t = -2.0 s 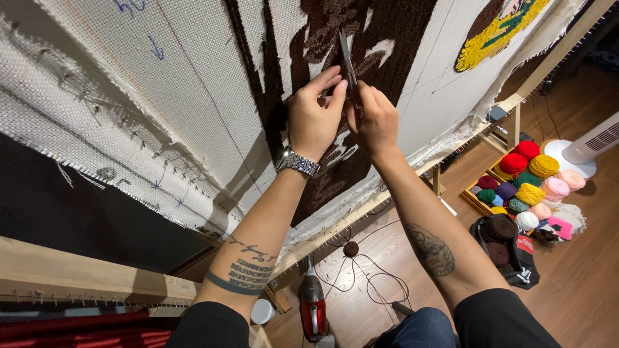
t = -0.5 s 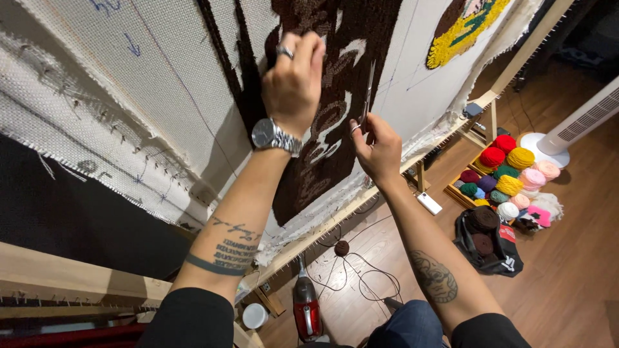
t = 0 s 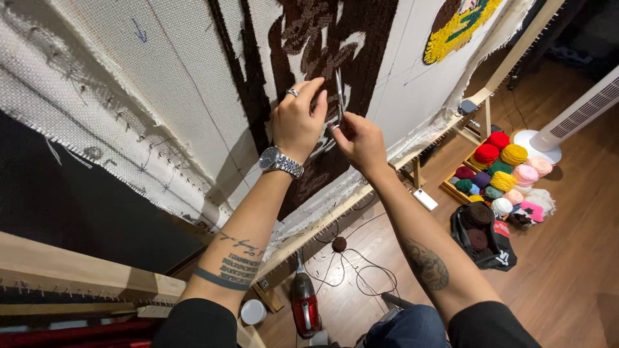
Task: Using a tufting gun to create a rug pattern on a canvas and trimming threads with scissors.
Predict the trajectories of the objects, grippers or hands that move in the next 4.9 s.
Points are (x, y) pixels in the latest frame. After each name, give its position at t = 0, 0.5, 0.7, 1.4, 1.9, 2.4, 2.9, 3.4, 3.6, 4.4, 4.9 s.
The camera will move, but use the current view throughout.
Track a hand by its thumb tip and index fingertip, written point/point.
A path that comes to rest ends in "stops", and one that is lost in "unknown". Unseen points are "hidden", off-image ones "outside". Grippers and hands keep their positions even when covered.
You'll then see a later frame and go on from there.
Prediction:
small metal scissors: (340, 101) (326, 88) (325, 88) (336, 97) (348, 103) (376, 144) (498, 286) outside outside outside outside
silver and blue tufting gun: hidden hidden hidden hidden hidden hidden outside outside outside outside (542, 274)
left hand: (322, 91)/(319, 78) (325, 104)/(318, 78) (325, 104)/(317, 78) (326, 100)/(319, 79) (332, 111)/(327, 94) (343, 164)/(346, 160) (413, 247)/(414, 245) outside outside outside (554, 248)/(538, 246)
right hand: (332, 127)/(338, 117) (324, 119)/(332, 105) (324, 118)/(331, 107) (327, 125)/(337, 110) (334, 130)/(343, 112) (366, 165)/(368, 158) (474, 300)/(479, 291) outside outside outside outside

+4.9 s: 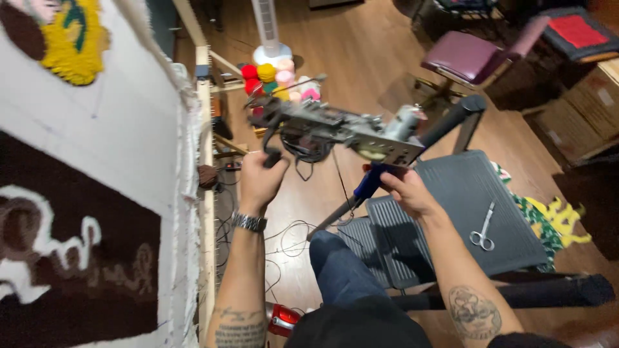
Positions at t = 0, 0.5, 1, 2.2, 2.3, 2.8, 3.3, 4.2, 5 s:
silver and blue tufting gun: (350, 133) (263, 164) (221, 163) (183, 135) (180, 135) (168, 159) (165, 167) (103, 218) (128, 190)
left hand: (285, 159)/(281, 166) (224, 198)/(228, 203) (168, 186)/(174, 190) (120, 195)/(133, 192) (122, 199)/(129, 199) (126, 236)/(107, 237) (105, 265)/(107, 261) (31, 347)/(42, 330) (72, 300)/(72, 302)
right hand: (383, 175)/(375, 163) (283, 153)/(286, 153) (223, 134)/(223, 119) (185, 121)/(188, 124) (179, 123)/(184, 127) (166, 159)/(172, 171) (168, 176)/(156, 180) (263, 185)/(262, 179) (27, 3)/(19, 11)

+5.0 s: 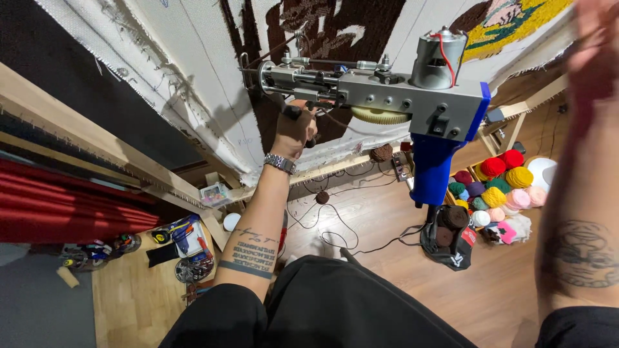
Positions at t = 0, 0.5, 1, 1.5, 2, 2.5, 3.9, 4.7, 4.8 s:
silver and blue tufting gun: (379, 95) (378, 97) (387, 93) (389, 113) (381, 122) (370, 104) (318, 109) (335, 106) (337, 106)
left hand: (312, 109)/(310, 108) (310, 110)/(309, 106) (317, 108)/(316, 104) (327, 116)/(334, 117) (339, 110)/(338, 115) (329, 93)/(323, 89) (295, 88)/(277, 82) (296, 80)/(295, 85) (295, 77)/(294, 86)
right hand: (597, 8)/(585, 5) (419, 143)/(403, 126) (429, 144)/(403, 135) (405, 157)/(408, 162) (393, 174)/(395, 172) (373, 154)/(377, 159) (324, 163)/(327, 157) (331, 157)/(334, 147) (332, 156)/(334, 146)

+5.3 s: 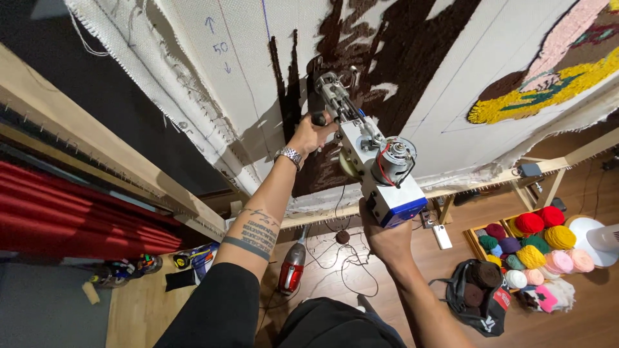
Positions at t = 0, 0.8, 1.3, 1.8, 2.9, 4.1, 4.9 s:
silver and blue tufting gun: (366, 147) (415, 163) (428, 166) (430, 169) (420, 163) (436, 169) (436, 168)
left hand: (334, 123)/(323, 121) (371, 141)/(369, 148) (329, 94)/(338, 98) (355, 151)/(353, 129) (373, 154)/(371, 154) (370, 155)/(375, 164) (369, 160)/(373, 167)
right hand: (363, 203)/(366, 197) (413, 225)/(418, 222) (423, 225)/(427, 216) (428, 229)/(434, 219) (421, 227)/(418, 210) (446, 231)/(433, 211) (448, 233)/(438, 216)

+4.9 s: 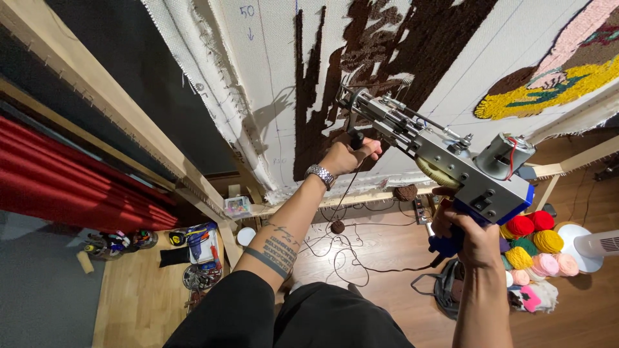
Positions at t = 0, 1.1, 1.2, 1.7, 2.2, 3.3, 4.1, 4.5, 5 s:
silver and blue tufting gun: (441, 153) (413, 136) (408, 135) (397, 146) (398, 142) (393, 138) (379, 133) (380, 131) (387, 133)
left hand: (376, 143)/(378, 151) (374, 127)/(364, 119) (372, 127)/(362, 118) (364, 130)/(358, 122) (364, 126)/(355, 116) (361, 123)/(356, 113) (348, 118)/(340, 111) (348, 116)/(339, 109) (349, 116)/(345, 109)
right hand: (450, 214)/(441, 198) (413, 188)/(411, 176) (408, 186)/(407, 175) (399, 197)/(399, 195) (398, 191)/(397, 188) (394, 190)/(397, 185) (378, 181)/(381, 171) (377, 182)/(376, 175) (382, 184)/(380, 176)

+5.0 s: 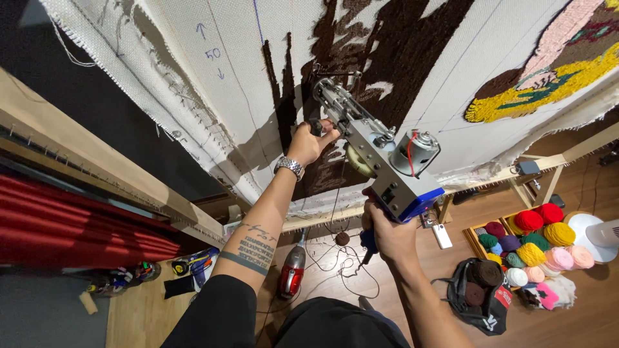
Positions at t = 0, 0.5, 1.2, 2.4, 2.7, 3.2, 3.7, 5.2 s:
silver and blue tufting gun: (373, 149) (374, 150) (397, 160) (428, 162) (442, 164) (430, 166) (415, 164) (407, 160)
left hand: (335, 132)/(332, 126) (337, 133)/(326, 123) (353, 142)/(357, 147) (364, 140)/(363, 133) (308, 93)/(318, 96) (325, 113)/(328, 116) (365, 152)/(362, 149) (365, 148)/(354, 140)
right hand: (370, 203)/(367, 196) (370, 207)/(372, 198) (404, 222)/(401, 204) (433, 230)/(433, 219) (440, 227)/(439, 203) (434, 231)/(432, 209) (427, 228)/(430, 224) (413, 220)/(408, 201)

